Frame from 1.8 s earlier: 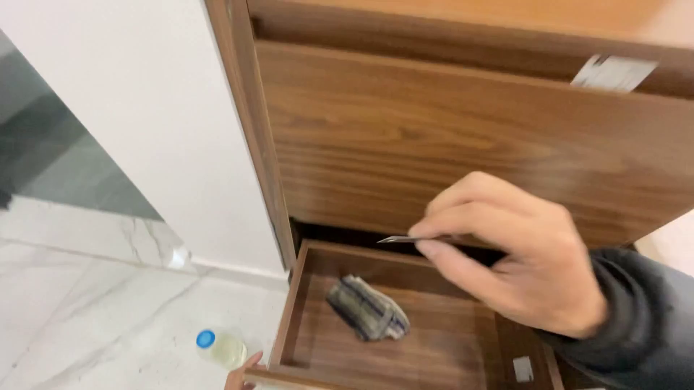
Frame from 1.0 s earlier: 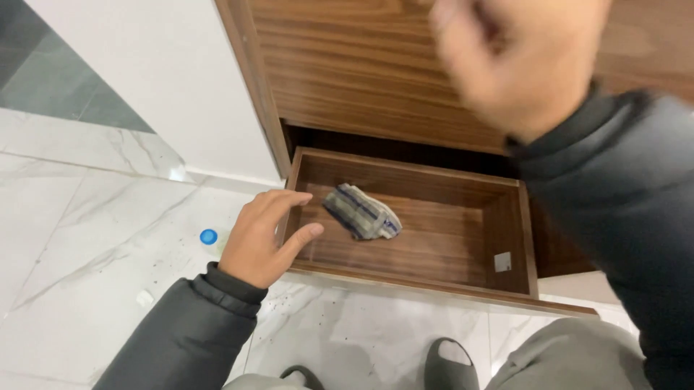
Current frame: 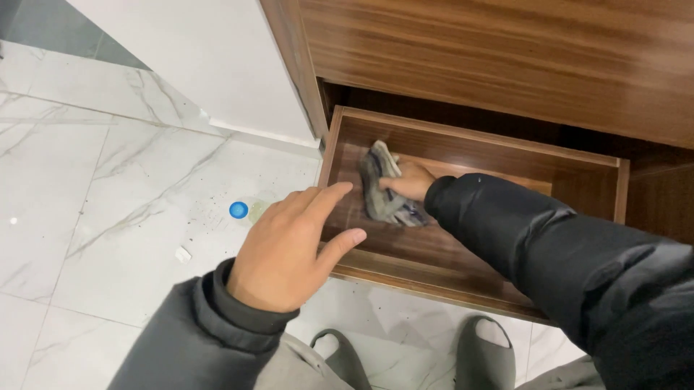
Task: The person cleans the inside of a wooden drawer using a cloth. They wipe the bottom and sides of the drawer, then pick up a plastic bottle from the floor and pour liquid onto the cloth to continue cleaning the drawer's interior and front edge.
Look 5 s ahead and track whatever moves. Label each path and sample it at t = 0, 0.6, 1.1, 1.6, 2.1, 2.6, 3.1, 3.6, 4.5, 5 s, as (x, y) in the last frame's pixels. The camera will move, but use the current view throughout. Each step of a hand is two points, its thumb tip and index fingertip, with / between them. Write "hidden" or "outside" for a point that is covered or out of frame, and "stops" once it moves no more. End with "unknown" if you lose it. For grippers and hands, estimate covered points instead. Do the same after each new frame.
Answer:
striped gray and blue cloth: (387, 187) (355, 145) (366, 167) (351, 192) (353, 202) (376, 190) (347, 189) (347, 184) (348, 192) (352, 179)
left hand: (358, 234)/(347, 191) (311, 283)/(329, 246) (308, 279)/(329, 239) (350, 270)/(335, 233) (271, 214)/(301, 199) (256, 249)/(310, 226) (248, 250)/(306, 226) (249, 255)/(312, 230) stops
right hand: (378, 185)/(388, 188) (347, 175)/(347, 177) (380, 176)/(370, 164) (342, 187)/(356, 177) (334, 194)/(339, 187) (360, 182)/(382, 174) (338, 176)/(348, 156) (344, 174)/(353, 164) (341, 177)/(354, 168) (343, 166)/(356, 182)

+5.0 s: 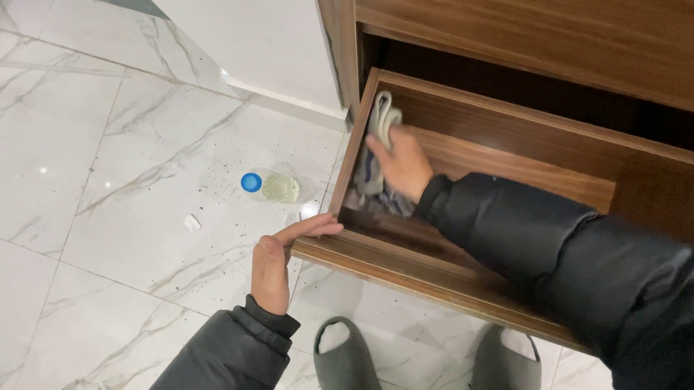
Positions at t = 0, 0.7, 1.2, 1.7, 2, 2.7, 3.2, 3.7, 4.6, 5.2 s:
striped gray and blue cloth: (378, 157) (410, 179) (413, 165) (365, 210) (373, 182) (393, 143) (397, 181) (394, 183) (432, 193) (441, 179)
left hand: (252, 238)/(332, 216) (259, 237)/(331, 220) (271, 234)/(333, 219) (276, 230)/(338, 218) (254, 243)/(336, 219) (248, 238)/(331, 215) (264, 229)/(331, 216) (268, 228)/(330, 216) stops
right hand: (369, 142)/(382, 162) (410, 177)/(410, 144) (408, 179)/(403, 151) (360, 183)/(356, 198) (366, 151)/(368, 165) (414, 177)/(383, 144) (406, 195)/(415, 167) (395, 181)/(395, 162) (394, 227)/(394, 207) (417, 216)/(409, 186)

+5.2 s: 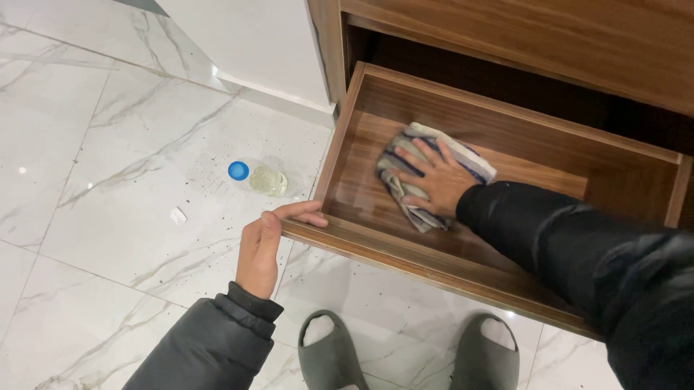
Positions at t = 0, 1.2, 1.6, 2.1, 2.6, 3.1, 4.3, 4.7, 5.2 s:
striped gray and blue cloth: (428, 173) (394, 160) (479, 177) (489, 185) (446, 157) (522, 255) (392, 231) (522, 278) (342, 222)
left hand: (261, 209)/(319, 206) (300, 220)/(322, 210) (299, 218)/(318, 206) (297, 213)/(318, 199) (297, 221)/(316, 208) (296, 219)/(317, 206) (286, 213)/(312, 201) (290, 219)/(312, 204) (287, 218)/(309, 203)
right hand: (405, 208)/(397, 180) (386, 193)/(368, 157) (462, 200)/(451, 165) (482, 179)/(486, 177) (440, 177)/(420, 150) (545, 234)/(555, 245) (415, 246)/(394, 234) (547, 300)/(522, 284) (374, 240)/(341, 232)

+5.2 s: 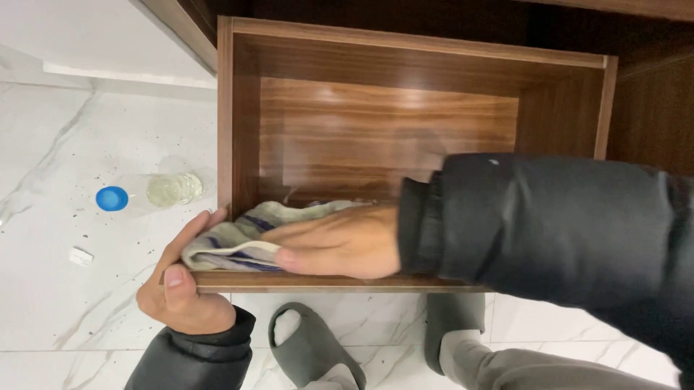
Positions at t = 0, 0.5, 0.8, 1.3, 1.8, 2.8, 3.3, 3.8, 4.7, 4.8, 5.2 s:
striped gray and blue cloth: (255, 235) (404, 247) (370, 251) (320, 254) (603, 255) (400, 233) (508, 235) (406, 224) (235, 229) (229, 222) (587, 210)
left hand: (173, 259)/(210, 218) (180, 268)/(214, 216) (177, 265)/(217, 210) (171, 264)/(211, 207) (169, 266)/(214, 210) (169, 263)/(143, 196) (168, 268)/(167, 200) (164, 269)/(187, 195) (162, 275)/(148, 195) (160, 275)/(137, 195) (161, 276)/(189, 196)
right hand: (293, 256)/(263, 239) (437, 259)/(416, 276) (411, 271)/(364, 261) (351, 284)/(322, 266) (608, 270)/(593, 273) (411, 242)/(424, 251) (506, 235)/(505, 253) (410, 230)/(421, 248) (261, 245)/(293, 249) (248, 243)/(284, 248) (591, 250)/(595, 271)

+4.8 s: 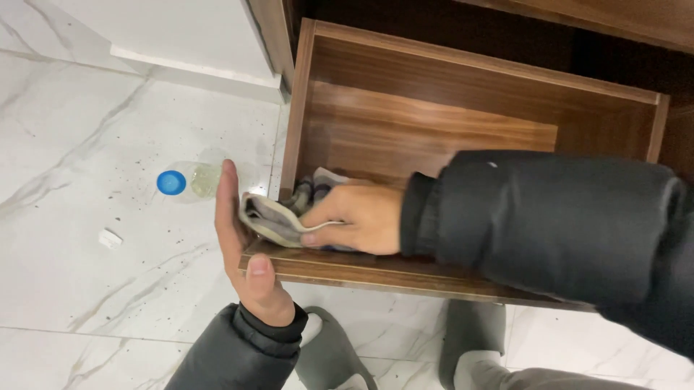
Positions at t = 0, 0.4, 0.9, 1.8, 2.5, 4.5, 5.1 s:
striped gray and blue cloth: (293, 214) (630, 239) (313, 218) (323, 218) (503, 246) (631, 252) outside
left hand: (261, 256)/(226, 178) (260, 256)/(272, 184) (263, 255)/(246, 175) (259, 245)/(250, 170) (256, 250)/(256, 176) (261, 223)/(258, 164) outside
right hand: (310, 238)/(343, 246) (634, 278)/(636, 299) (336, 236)/(354, 244) (361, 232)/(352, 233) (524, 258)/(503, 263) (677, 259)/(665, 286) outside

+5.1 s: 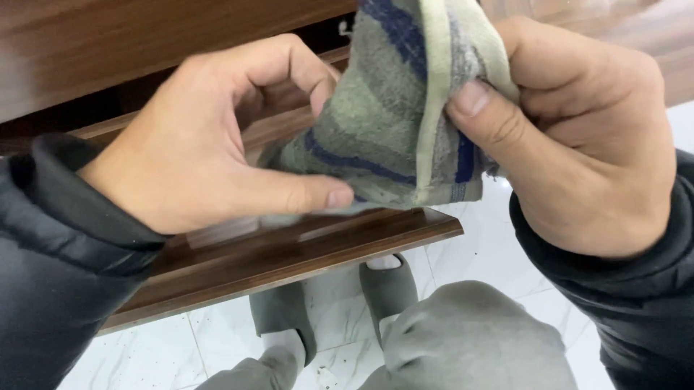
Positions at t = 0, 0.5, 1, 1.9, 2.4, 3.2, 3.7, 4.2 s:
striped gray and blue cloth: (396, 119) (333, 206) (370, 168) (410, 197) (416, 192) (406, 187) (423, 185) (407, 183)
left hand: (352, 199)/(317, 126) (339, 239)/(340, 221) (392, 224)/(400, 214) (408, 245)/(443, 228) (430, 239)/(465, 225) (412, 235)/(443, 217) (436, 231)/(470, 210) (415, 236)/(450, 214)
right hand: (454, 90)/(425, 67) (465, 218)/(444, 179) (493, 211)/(469, 207) (451, 251)/(441, 226) (443, 221)/(431, 204) (437, 236)/(437, 218) (438, 230)/(425, 216) (434, 228)/(425, 218)

